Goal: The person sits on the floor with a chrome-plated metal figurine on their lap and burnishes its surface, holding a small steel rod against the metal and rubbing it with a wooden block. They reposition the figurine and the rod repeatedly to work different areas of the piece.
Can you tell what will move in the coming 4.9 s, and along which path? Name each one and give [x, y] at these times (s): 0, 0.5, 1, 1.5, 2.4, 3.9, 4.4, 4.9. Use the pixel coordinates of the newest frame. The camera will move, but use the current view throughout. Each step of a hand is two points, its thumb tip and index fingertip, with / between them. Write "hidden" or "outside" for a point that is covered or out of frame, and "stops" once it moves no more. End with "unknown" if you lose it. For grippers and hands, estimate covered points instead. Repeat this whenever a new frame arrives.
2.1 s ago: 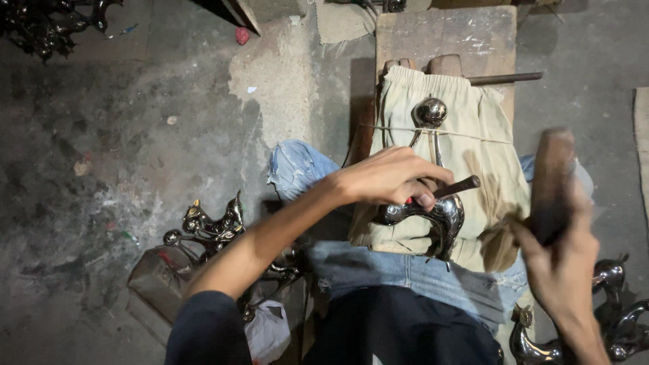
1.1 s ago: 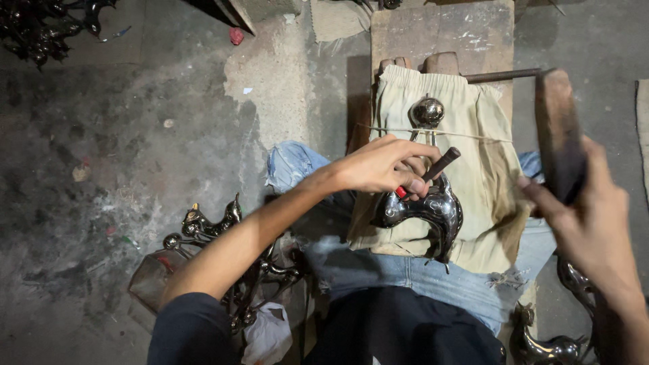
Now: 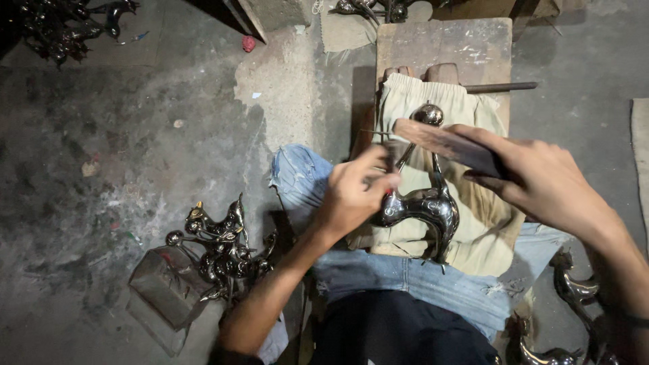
wooden block: [454, 148] [450, 126] [387, 140] [405, 164] [403, 169] [429, 148] [450, 109] [423, 155]
small steel rod: [389, 167] [371, 187] [367, 191] [371, 195] [370, 200] [374, 184] [382, 184] [388, 185]
small red and black tool: [390, 192] hidden hidden hidden [385, 214] [388, 208] stops
left hand: [397, 176]/[393, 158] [392, 193]/[381, 192] [389, 196]/[378, 196] [385, 195]/[380, 194] [378, 201]/[383, 199] [390, 193]/[383, 191] [390, 190]/[389, 195] [384, 190]/[387, 192]
right hand: [474, 179]/[462, 126] [458, 160]/[458, 107] [435, 151]/[398, 105] [454, 149]/[385, 138] [442, 156]/[377, 140] [486, 172]/[445, 119] [492, 146]/[465, 82] [475, 141]/[419, 123]

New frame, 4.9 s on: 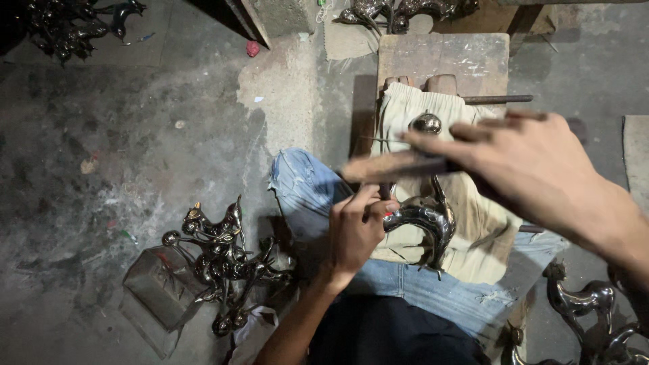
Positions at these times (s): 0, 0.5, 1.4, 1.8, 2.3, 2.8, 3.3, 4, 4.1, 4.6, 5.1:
wooden block: [421, 163] [458, 113] [507, 179] [493, 210] [492, 214] [534, 184] [482, 159] [467, 144] [490, 123] [423, 199] [433, 217]
small steel rod: [385, 192] [390, 185] [420, 191] [434, 201] [439, 204] [409, 184] [408, 183] [392, 194] [388, 200] hidden hidden
left hand: [382, 196]/[384, 198] [382, 195]/[389, 194] [396, 209]/[416, 185] [413, 209]/[430, 193] [412, 208]/[439, 196] [392, 196]/[403, 185] [395, 194]/[404, 179] [383, 201]/[389, 196] [386, 208]/[390, 210] [380, 217]/[381, 214] [381, 226]/[377, 218]
right hand: [471, 151]/[418, 131] [489, 150]/[470, 82] [503, 195]/[506, 139] [511, 234]/[515, 183] [513, 245]/[520, 207] [501, 214]/[530, 183] [498, 189]/[491, 141] [488, 178]/[471, 118] [481, 169]/[493, 99] [476, 191]/[396, 178] [459, 204]/[381, 213]

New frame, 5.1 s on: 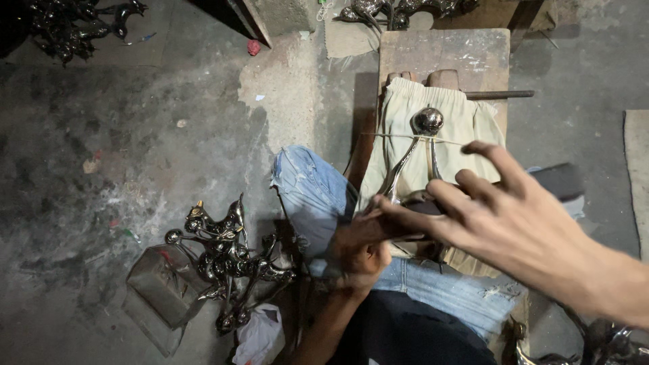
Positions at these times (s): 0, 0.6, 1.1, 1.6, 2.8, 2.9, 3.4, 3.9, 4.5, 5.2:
wooden block: [436, 211] [472, 191] [555, 192] [523, 188] [557, 132] [522, 135] [479, 147] [474, 119] [584, 204] outside
small steel rod: hidden hidden [443, 175] [452, 185] [434, 169] [430, 166] [422, 164] [406, 164] [352, 169] [352, 168]
small red and black tool: hidden hidden [405, 197] [407, 197] hidden hidden hidden [396, 199] [368, 194] [376, 191]
left hand: [383, 222]/[379, 214] [363, 207]/[362, 204] [428, 191]/[451, 161] [430, 195]/[464, 178] [418, 189]/[435, 163] [419, 185]/[434, 154] [413, 180]/[423, 156] [403, 183]/[402, 167] [365, 173]/[360, 167] [365, 175]/[356, 161]
right hand: [461, 199]/[384, 207] [511, 207]/[478, 158] [531, 221]/[568, 186] [513, 229]/[539, 175] [524, 179]/[560, 126] [511, 176]/[548, 122] [501, 172]/[487, 118] [495, 152]/[470, 109] [574, 177]/[560, 192] [426, 249]/[444, 221]

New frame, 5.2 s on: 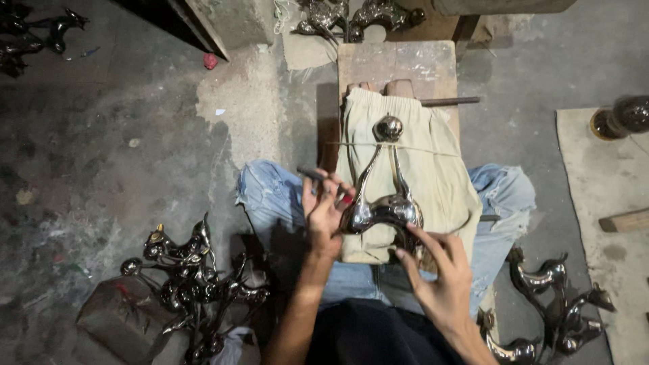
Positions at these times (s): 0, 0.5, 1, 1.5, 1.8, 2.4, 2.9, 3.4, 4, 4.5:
small steel rod: [320, 178] [386, 195] [421, 202] [409, 205] [412, 214] [410, 211] [407, 213] [408, 219] [413, 227] [406, 236]
small red and black tool: [346, 200] [337, 213] [328, 227] [339, 231] stops
left hand: [333, 185]/[323, 171] [382, 199]/[389, 183] [340, 225]/[337, 199] [355, 235]/[353, 210] [353, 230]/[352, 212] [352, 229]/[351, 213] stops
right hand: [399, 253]/[414, 224] [392, 236]/[400, 203] [393, 205]/[407, 195] [380, 207]/[386, 197] [381, 209]/[384, 201] [383, 214]/[384, 205] [381, 215]/[381, 206] [383, 218]/[383, 213] [383, 226]/[388, 222] [379, 235]/[382, 227]

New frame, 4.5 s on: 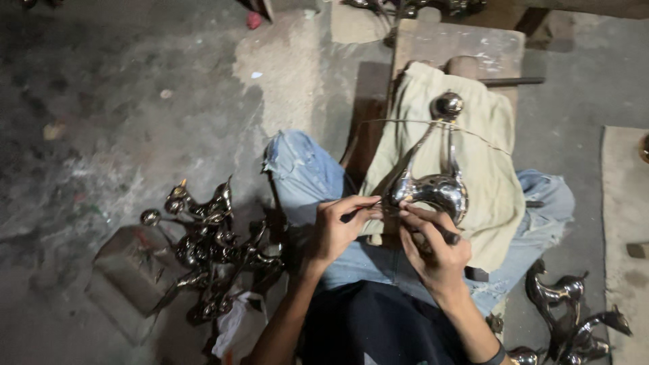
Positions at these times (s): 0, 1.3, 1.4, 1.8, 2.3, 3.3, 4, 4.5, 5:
wooden block: [639, 250] hidden hidden [603, 267] [539, 112] [528, 114] [476, 54] [475, 64] [467, 81]
small steel rod: [434, 228] [439, 152] [439, 153] [439, 151] [446, 153] [438, 151] [411, 147] stops
small red and black tool: [359, 211] [424, 186] [422, 188] [427, 187] [425, 189] [424, 188] [416, 185] stops
left hand: [374, 210]/[377, 195] [441, 178]/[445, 155] [440, 179]/[445, 148] [444, 173]/[445, 139] [442, 174]/[449, 145] [432, 168]/[438, 153] [420, 160]/[415, 156] [415, 162]/[407, 167] [420, 160]/[407, 154]
right hand: [406, 224]/[410, 216] [475, 280]/[486, 257] [477, 275]/[487, 259] [608, 254]/[584, 257] [533, 163]/[543, 136] [532, 147]/[530, 103] [498, 98]/[497, 46] [488, 88]/[472, 38] [500, 114]/[486, 65]

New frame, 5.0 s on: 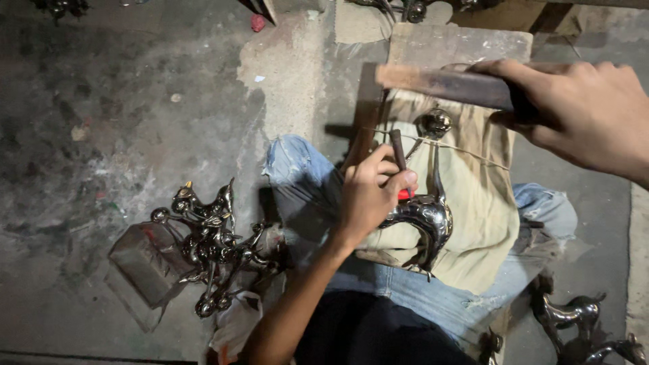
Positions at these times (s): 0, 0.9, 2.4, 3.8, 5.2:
wooden block: [461, 89] [457, 113] [496, 143] [631, 248] [569, 165]
small steel rod: [400, 155] [406, 157] [433, 180] [470, 208] [425, 180]
small red and black tool: [405, 195] [408, 195] [415, 209] hidden hidden
left hand: [413, 170]/[401, 164] [416, 172]/[412, 165] [416, 190]/[432, 184] [446, 205]/[477, 208] [412, 196]/[426, 192]
right hand: [503, 123]/[488, 69] [518, 129]/[473, 92] [547, 174]/[527, 123] [591, 256]/[637, 224] [539, 211]/[571, 189]

